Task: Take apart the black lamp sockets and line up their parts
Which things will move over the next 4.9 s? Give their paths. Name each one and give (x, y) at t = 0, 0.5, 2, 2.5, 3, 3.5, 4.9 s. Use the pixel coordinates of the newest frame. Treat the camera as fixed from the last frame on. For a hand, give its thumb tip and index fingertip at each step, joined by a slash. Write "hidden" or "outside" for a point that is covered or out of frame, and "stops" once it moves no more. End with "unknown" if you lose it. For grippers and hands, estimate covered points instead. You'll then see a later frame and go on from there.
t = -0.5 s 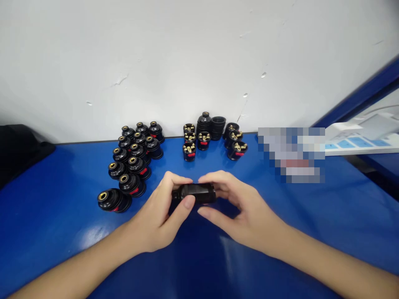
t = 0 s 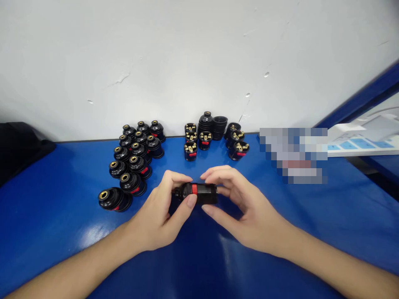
black lamp socket body with red switch: (204, 194) (206, 195) (215, 158) (217, 142) stops
black domed lamp socket cap: (179, 194) (182, 196) (179, 175) (182, 177) (189, 180) (190, 180) (196, 184)
left hand: (193, 198)/(192, 184) (197, 197)/(194, 190) (187, 183)/(184, 165) (190, 183)/(186, 167) (194, 192)/(187, 170) (193, 191)/(191, 170) (195, 197)/(197, 171)
right hand: (207, 203)/(205, 185) (211, 198)/(198, 184) (220, 176)/(211, 157) (212, 161)/(214, 139) (207, 187)/(194, 184) (206, 187)/(196, 189) (209, 194)/(200, 183)

